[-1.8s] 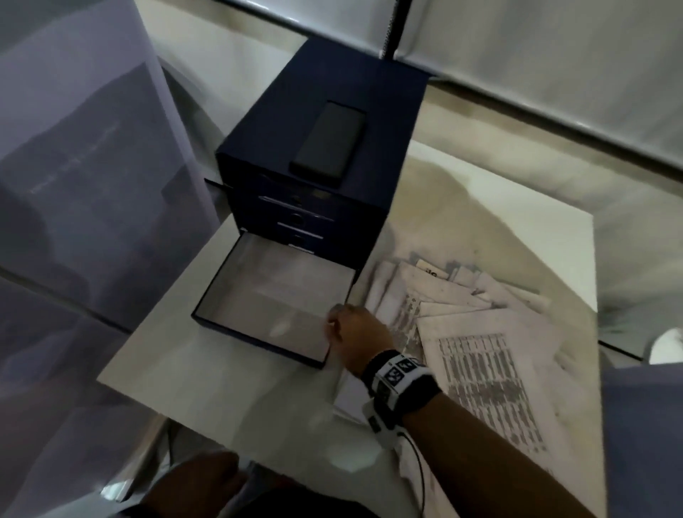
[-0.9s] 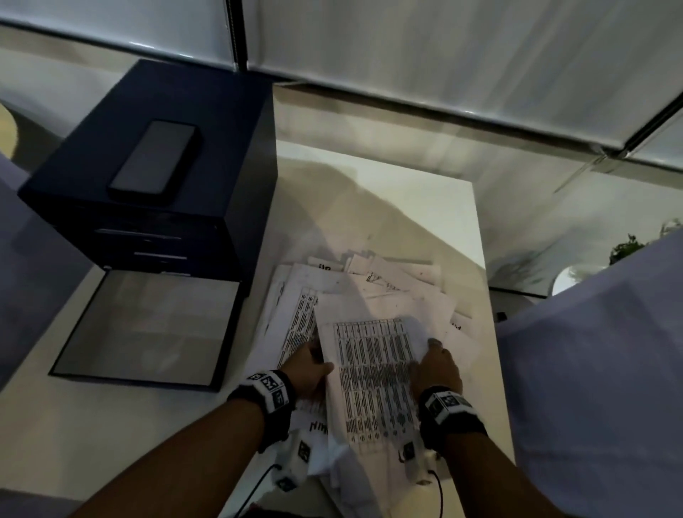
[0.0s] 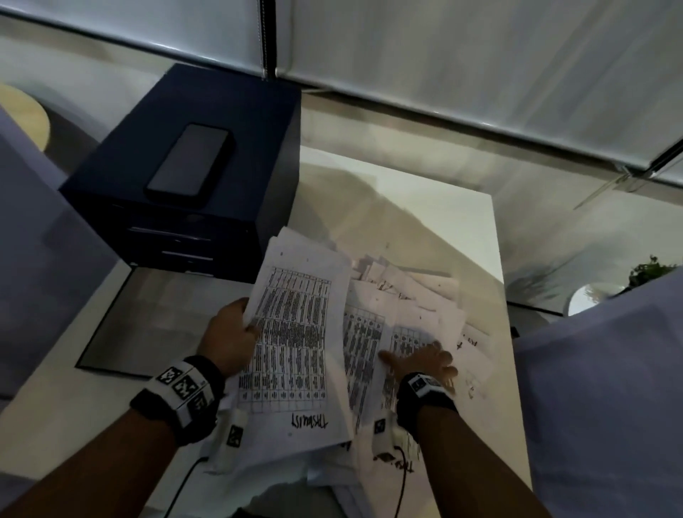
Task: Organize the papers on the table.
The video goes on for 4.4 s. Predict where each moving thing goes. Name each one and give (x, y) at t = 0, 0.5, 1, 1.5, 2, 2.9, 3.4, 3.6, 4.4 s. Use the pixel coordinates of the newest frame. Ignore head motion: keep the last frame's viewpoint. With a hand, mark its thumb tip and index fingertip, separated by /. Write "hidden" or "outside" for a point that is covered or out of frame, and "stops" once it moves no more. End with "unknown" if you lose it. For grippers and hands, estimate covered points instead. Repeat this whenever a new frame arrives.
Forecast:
stack of printed papers: (293, 342) (278, 343) (270, 344) (275, 343) (284, 348) (319, 353) (309, 362) (304, 359) (339, 361)
left hand: (256, 325)/(265, 306) (243, 328)/(247, 312) (234, 327)/(237, 307) (239, 325)/(238, 311) (248, 333)/(247, 315) (285, 342)/(285, 328) (291, 330)/(284, 327) (281, 323)/(291, 335) (295, 340)/(295, 328)
right hand: (378, 351)/(439, 344) (351, 351)/(415, 324) (365, 353)/(423, 318) (383, 360)/(417, 341) (406, 335)/(417, 325) (444, 271)/(443, 262) (442, 290)/(447, 285) (433, 322)/(443, 319) (382, 336)/(383, 327)

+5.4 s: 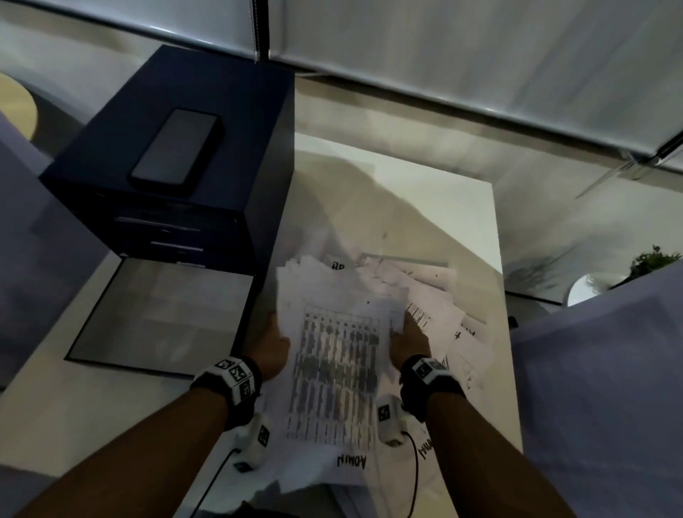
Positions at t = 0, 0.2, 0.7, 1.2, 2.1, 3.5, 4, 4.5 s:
stack of printed papers: (336, 374) (333, 364) (342, 292) (350, 261) (316, 324) (299, 300) (312, 318) (322, 346)
left hand: (286, 339)/(282, 307) (300, 324)/(278, 311) (298, 289)/(296, 268) (313, 273)/(307, 255) (279, 301)/(278, 298) (264, 284)/(266, 269) (277, 305)/(280, 295) (291, 321)/(285, 317)
right hand: (393, 325)/(392, 310) (381, 317)/(398, 291) (380, 295)/(399, 274) (383, 269)/(399, 255) (439, 333)/(442, 335) (365, 380)/(394, 346) (460, 298)/(470, 302) (402, 315)/(416, 318)

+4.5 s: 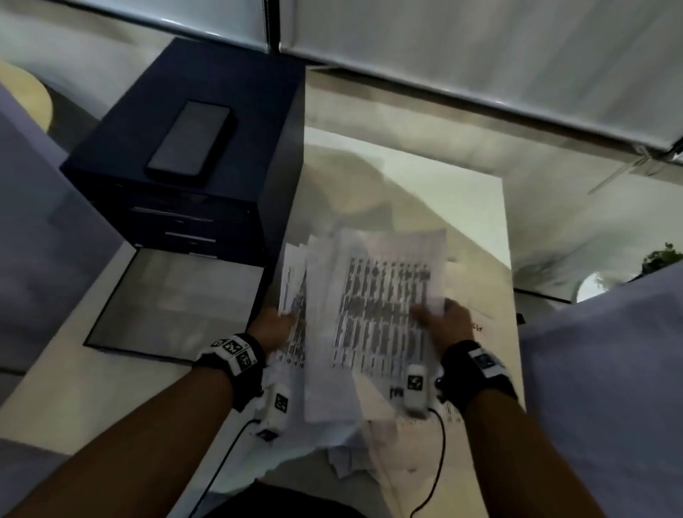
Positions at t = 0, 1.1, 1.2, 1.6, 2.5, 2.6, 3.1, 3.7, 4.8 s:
stack of printed papers: (331, 336) (309, 296) (312, 300) (330, 336) (341, 314) (352, 289) (357, 260) (312, 249) (341, 340)
left hand: (300, 312)/(295, 308) (275, 288)/(272, 269) (278, 292)/(276, 274) (301, 323)/(290, 299) (307, 309)/(302, 282) (308, 293)/(307, 267) (324, 274)/(317, 256) (276, 253)/(273, 260) (306, 315)/(290, 318)
right hand: (410, 308)/(424, 311) (416, 349)/(431, 351) (435, 335)/(443, 340) (501, 247)/(524, 251) (367, 318)/(401, 298) (379, 300)/(400, 279) (385, 288)/(399, 277) (380, 356)/(397, 348) (376, 335)/(383, 329)

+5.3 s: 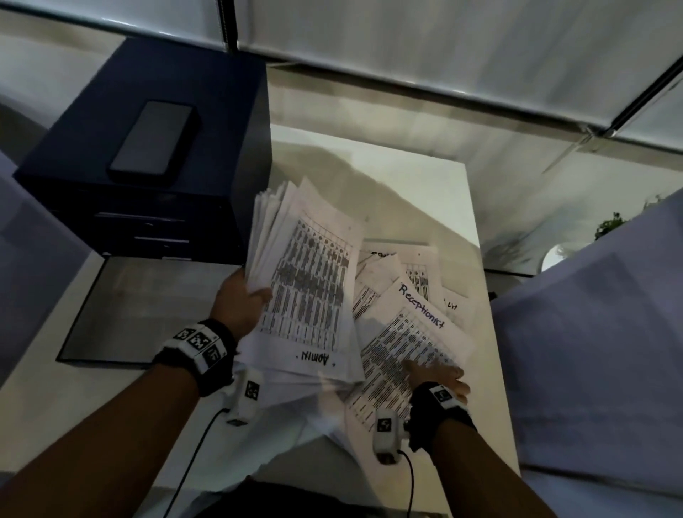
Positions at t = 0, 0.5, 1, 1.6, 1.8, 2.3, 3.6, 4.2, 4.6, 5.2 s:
stack of printed papers: (305, 286) (291, 284) (304, 298) (316, 316) (328, 319) (302, 291) (315, 321) (337, 235) (335, 248) (299, 231)
left hand: (268, 288)/(261, 270) (253, 287)/(248, 270) (270, 300)/(260, 284) (279, 303)/(267, 310) (291, 309)/(273, 306) (267, 291)/(261, 275) (282, 305)/(261, 297) (286, 254)/(280, 222) (299, 258)/(278, 228) (260, 231)/(259, 243)
right hand: (403, 361)/(465, 376) (380, 345)/(441, 344) (431, 268)/(445, 270) (378, 282)/(393, 276) (360, 311)/(370, 295) (381, 332)/(412, 307) (356, 316)/(365, 297) (377, 247)/(386, 234) (364, 258)/(381, 239) (341, 332)/(392, 306)

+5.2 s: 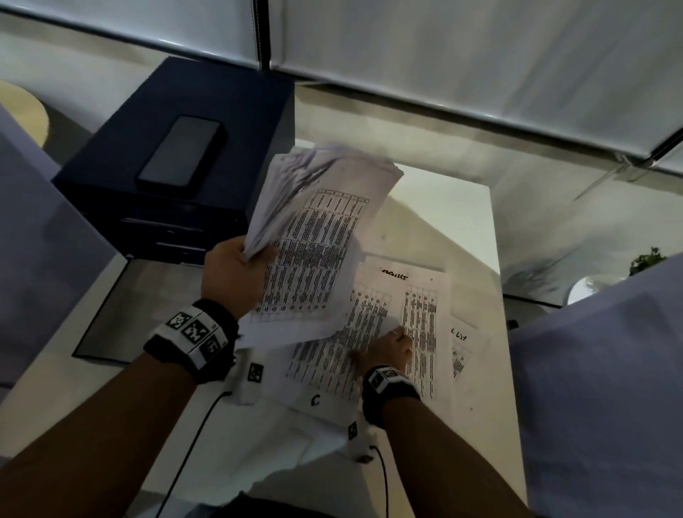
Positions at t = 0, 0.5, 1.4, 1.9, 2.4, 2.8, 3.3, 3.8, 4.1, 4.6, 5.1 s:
stack of printed papers: (312, 248) (301, 272) (313, 343) (333, 341) (320, 287) (320, 253) (341, 319) (332, 339) (340, 332) (349, 269) (353, 265)
left hand: (273, 246)/(272, 258) (268, 271)/(261, 278) (287, 331)/(269, 332) (284, 322)/(270, 312) (287, 273)/(289, 250) (282, 245)/(282, 222) (306, 304)/(297, 286) (298, 329)/(292, 321) (285, 308)/(281, 315) (300, 295)/(294, 268) (318, 275)/(285, 237)
right hand: (348, 351)/(403, 329) (429, 344)/(435, 347) (495, 256)/(499, 257) (383, 345)/(382, 336) (410, 361)/(470, 371) (407, 360)/(460, 359) (482, 280)/(491, 278) (421, 264)/(432, 261) (379, 323)/(398, 306) (378, 291)/(403, 268) (387, 270)/(409, 238)

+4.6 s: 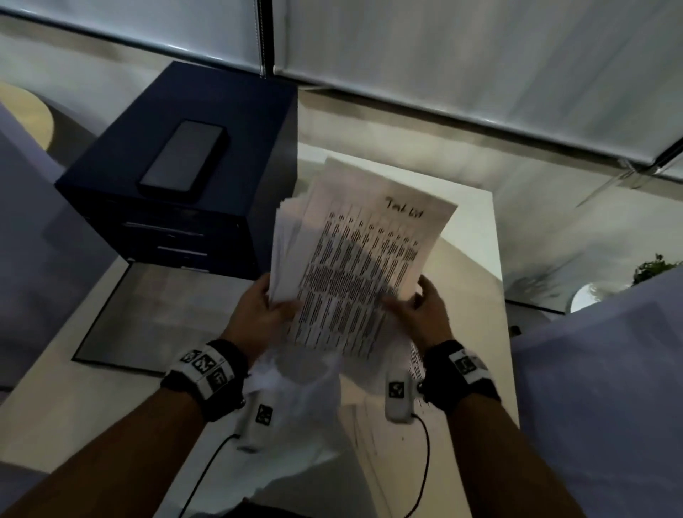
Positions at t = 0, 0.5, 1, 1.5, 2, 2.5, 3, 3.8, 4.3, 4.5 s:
stack of printed papers: (350, 276) (355, 272) (351, 266) (314, 294) (299, 303) (326, 351) (343, 358) (336, 344) stops
left hand: (301, 301)/(296, 274) (320, 282)/(287, 243) (306, 267)/(307, 272) (285, 280)/(280, 276) (270, 289)/(266, 284) (308, 326)/(286, 318) (289, 324)/(286, 319) (291, 310)/(268, 306) (301, 321)/(270, 315) (299, 307)/(278, 296)
right hand: (380, 298)/(405, 275) (389, 277)/(412, 245) (408, 330)/(437, 307) (394, 362)/(430, 351) (397, 347)/(407, 350) (461, 269)/(481, 256) (389, 347)/(400, 341) (385, 330)/(398, 311) (370, 341)/(391, 321) (371, 331)/(384, 304)

